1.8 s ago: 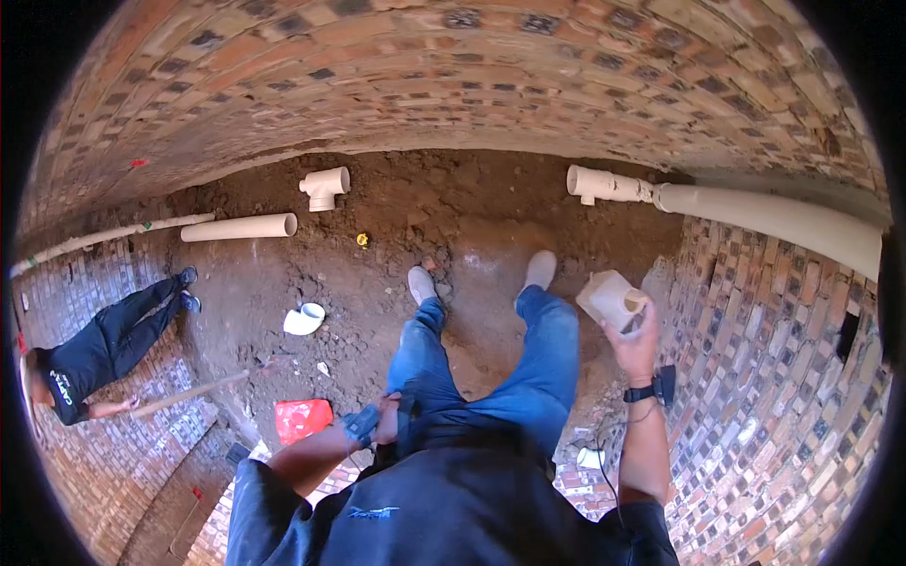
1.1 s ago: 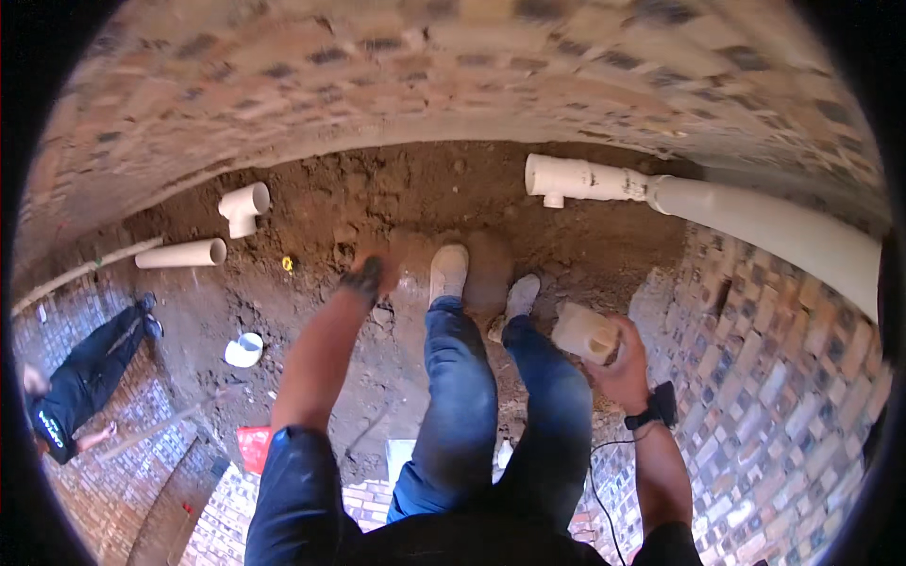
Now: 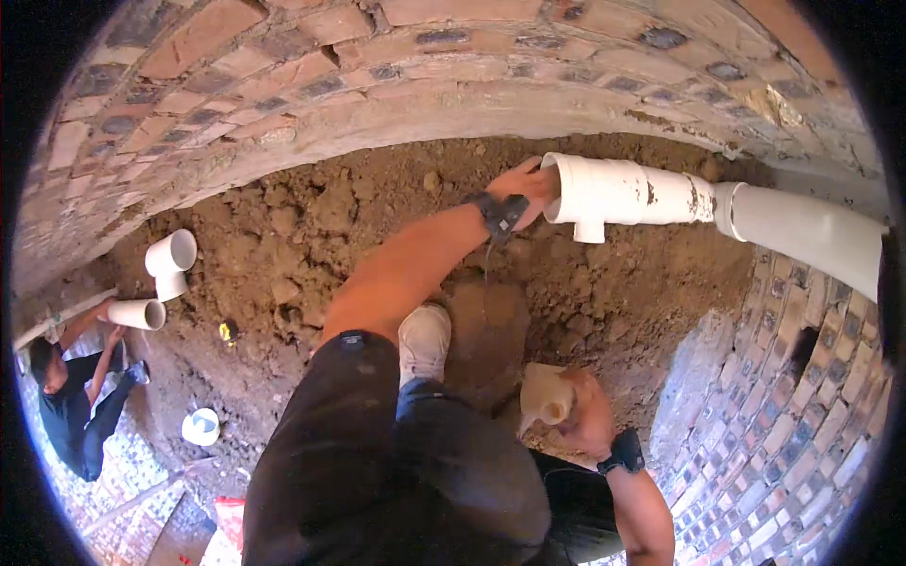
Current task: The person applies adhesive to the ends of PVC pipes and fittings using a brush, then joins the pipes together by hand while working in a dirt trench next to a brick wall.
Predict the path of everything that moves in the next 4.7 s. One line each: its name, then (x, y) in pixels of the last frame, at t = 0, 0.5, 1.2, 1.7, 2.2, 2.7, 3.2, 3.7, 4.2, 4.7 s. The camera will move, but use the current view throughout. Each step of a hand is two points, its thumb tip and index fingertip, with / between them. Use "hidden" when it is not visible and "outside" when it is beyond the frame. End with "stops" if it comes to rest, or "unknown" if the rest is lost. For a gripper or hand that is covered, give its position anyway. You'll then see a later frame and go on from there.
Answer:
translucent plastic adhesive bottle: (546, 395) (542, 378) (553, 376) (535, 378) (535, 372) (525, 371) (512, 355) (527, 323) (444, 305) (462, 302)
wooden-handled brush: (553, 412) (559, 400) (576, 401) (550, 406) (548, 400) (537, 392) (521, 373) (545, 335) (476, 314) (490, 326)
left hand: (538, 198)/(562, 180) (543, 209)/(558, 195) (539, 217)/(548, 209) (627, 210)/(647, 196) (504, 209)/(518, 199) (501, 226)/(516, 216) (505, 234)/(525, 226) (466, 271)/(478, 238) (453, 330)/(447, 271) (473, 323)/(462, 276)
right hand: (550, 416)/(563, 372) (551, 405)/(565, 362) (553, 401)/(574, 358) (536, 407)/(564, 364) (536, 394)/(562, 354) (530, 393)/(551, 353) (520, 381)/(541, 339) (532, 349)/(553, 308) (476, 339)/(496, 267) (485, 332)/(489, 302)

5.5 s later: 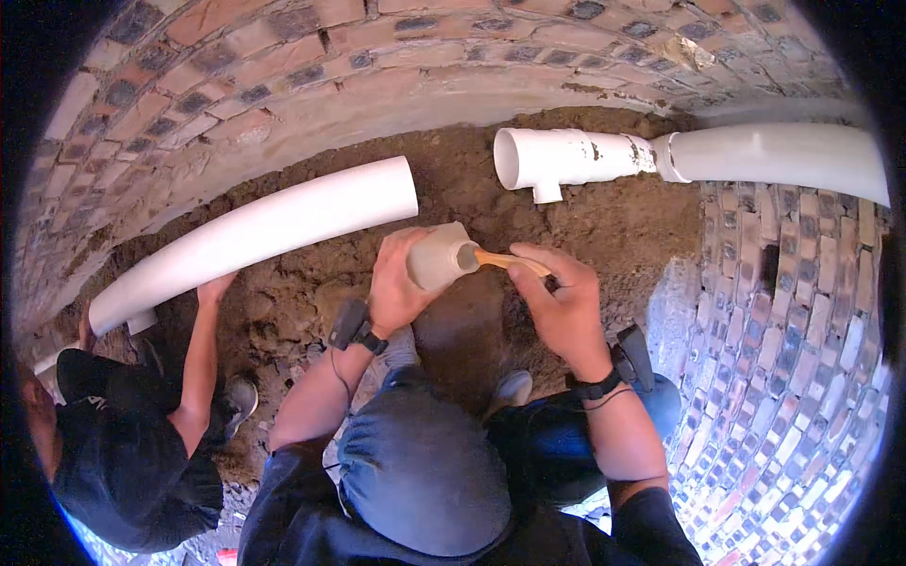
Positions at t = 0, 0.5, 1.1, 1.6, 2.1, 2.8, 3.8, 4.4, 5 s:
translucent plastic adhesive bottle: (440, 256) (421, 254) (377, 260) (351, 271) (345, 271) (337, 263) (336, 271) (345, 268) (371, 253)
wooden-handled brush: (504, 260) (493, 249) (453, 187) (440, 179) (438, 165) (446, 208) (423, 186) (415, 217) (412, 246)
left hand: (448, 275)/(428, 230) (429, 272)/(405, 228) (388, 278)/(358, 236) (365, 288)/(334, 246) (360, 289)/(330, 246) (352, 282)/(318, 242) (355, 289)/(318, 249) (363, 286)/(328, 247) (378, 268)/(348, 231)
right hand: (516, 261)/(518, 244) (525, 237)/(521, 235) (487, 164)/(480, 169) (478, 161)/(472, 167) (474, 149)/(467, 155) (477, 194)/(470, 196) (438, 190)/(438, 181) (429, 233)/(426, 221) (416, 246)/(413, 234)

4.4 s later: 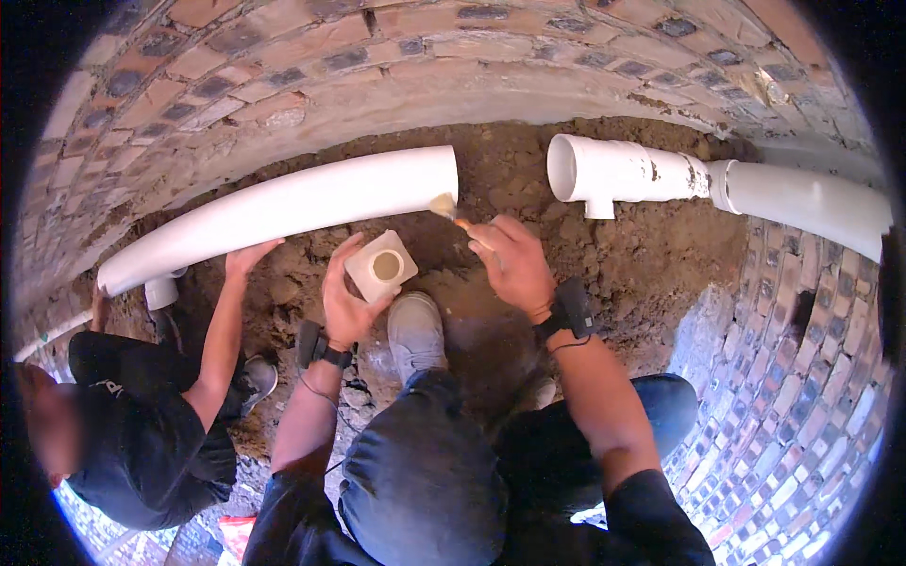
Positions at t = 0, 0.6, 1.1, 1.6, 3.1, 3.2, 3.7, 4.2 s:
translucent plastic adhesive bottle: (381, 266) (410, 254) (403, 247) (388, 258) (374, 280) (375, 281) (402, 262) (452, 253)
wooden-handled brush: (462, 222) (459, 264) (483, 200) (478, 161) (470, 198) (468, 202) (490, 215) (552, 278)
left hand: (398, 287)/(363, 243) (415, 268)/(386, 228) (417, 263)/(384, 228) (403, 272)/(370, 237) (392, 298)/(354, 261) (392, 297)/(354, 261) (410, 279)/(384, 241) (451, 273)/(436, 230)
right hand: (475, 242)/(473, 227) (464, 266)/(462, 250) (519, 182)/(514, 185) (511, 145)/(510, 149) (494, 179)/(493, 179) (491, 186)/(489, 184) (540, 202)/(529, 203) (581, 285)/(584, 274)

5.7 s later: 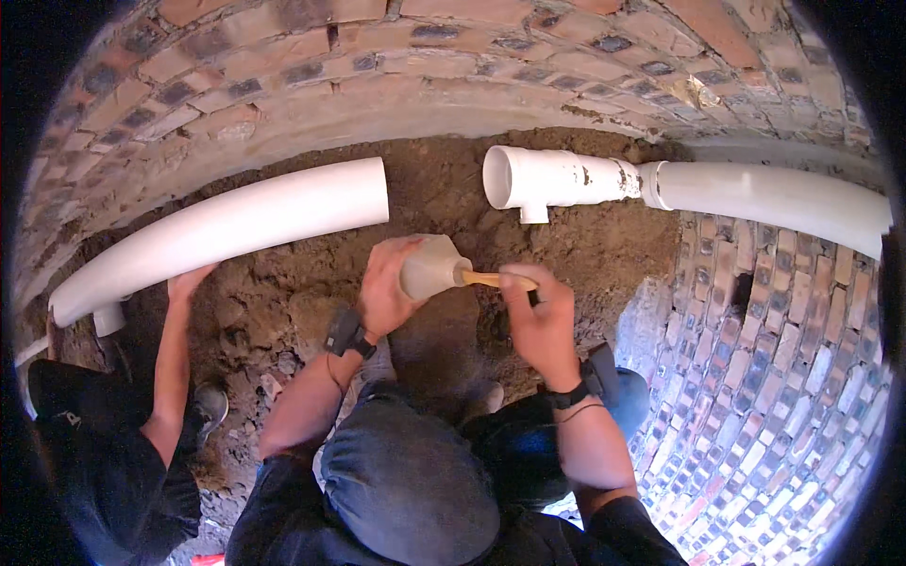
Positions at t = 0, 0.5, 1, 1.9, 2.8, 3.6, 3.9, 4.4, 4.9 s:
translucent plastic adhesive bottle: (432, 267) (427, 263) (384, 272) (337, 298) (335, 299) (362, 293) (347, 301) (365, 302) (357, 303)
wooden-handled brush: (490, 279) (496, 292) (490, 213) (469, 209) (467, 181) (485, 197) (434, 209) (435, 205) (472, 219)
left hand: (430, 283)/(423, 239) (425, 279)/(415, 237) (394, 289)/(375, 248) (351, 317)/(322, 274) (349, 315)/(322, 278) (376, 311)/(350, 270) (361, 318)/(336, 278) (374, 319)/(352, 278) (369, 319)/(346, 278)
right hand: (503, 278)/(506, 268) (522, 315)/(518, 322) (488, 231)/(477, 231) (451, 205)/(446, 203) (448, 183)/(440, 185) (465, 200)/(456, 204) (425, 233)/(431, 230) (443, 234)/(454, 226) (450, 230)/(448, 236)

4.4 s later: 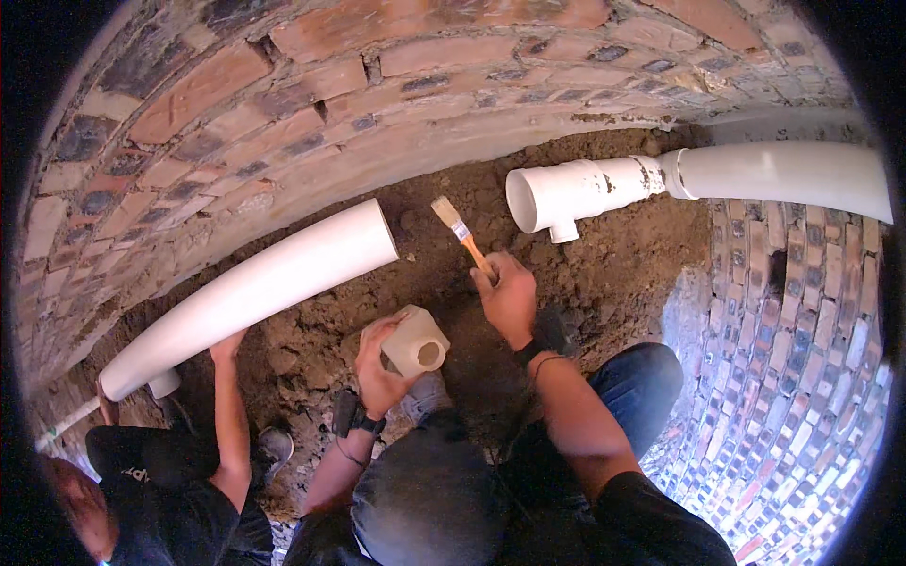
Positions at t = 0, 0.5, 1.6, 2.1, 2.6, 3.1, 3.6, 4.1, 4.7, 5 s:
translucent plastic adhesive bottle: (413, 344) (406, 346) (399, 343) (393, 341) (394, 341) (413, 336) (538, 321) (611, 351) (731, 396) (670, 433)
wooden-handled brush: (466, 239) (505, 244) (499, 210) (499, 225) (507, 216) (514, 264) (634, 376) (627, 350) (750, 394) (682, 437)
left hand: (424, 358)/(398, 324) (420, 359)/(392, 325) (409, 360)/(382, 325) (411, 357)/(378, 322) (408, 355)/(377, 321) (425, 350)/(399, 315) (537, 338)/(542, 296) (602, 378)/(619, 325) (673, 322)/(689, 302) (513, 291)/(508, 287)
right hand: (478, 267)/(488, 257) (485, 258)/(484, 265) (479, 207)/(475, 214) (480, 217)/(478, 227) (485, 212)/(484, 219) (493, 287)/(491, 303) (658, 398)/(668, 386) (675, 389)/(686, 348) (714, 418)/(744, 394) (663, 442)/(676, 437)

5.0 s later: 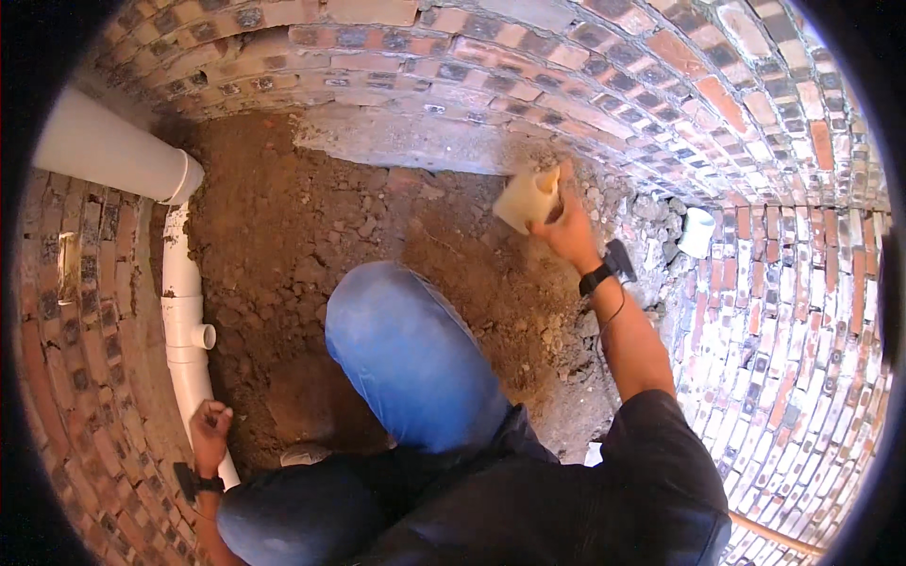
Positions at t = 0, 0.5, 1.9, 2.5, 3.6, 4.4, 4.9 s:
translucent plastic adhesive bottle: (528, 200) (469, 215) hidden hidden hidden hidden hidden
long white PVC pipe: (194, 400) (194, 400) (194, 400) (217, 499) (216, 486) (212, 493) (214, 494)
left hand: (228, 408)/(225, 410) (294, 450)/(298, 442) (277, 507)/(279, 506) (246, 514)/(253, 500) (267, 515)/(273, 506) (267, 513)/(271, 513) (269, 514)/(270, 525)
right hand: (529, 220)/(548, 185) (463, 224)/(485, 208) (229, 260)/(212, 238) (211, 306)/(234, 295) (210, 325)/(215, 294) (222, 328)/(217, 301) (226, 324)/(223, 298)

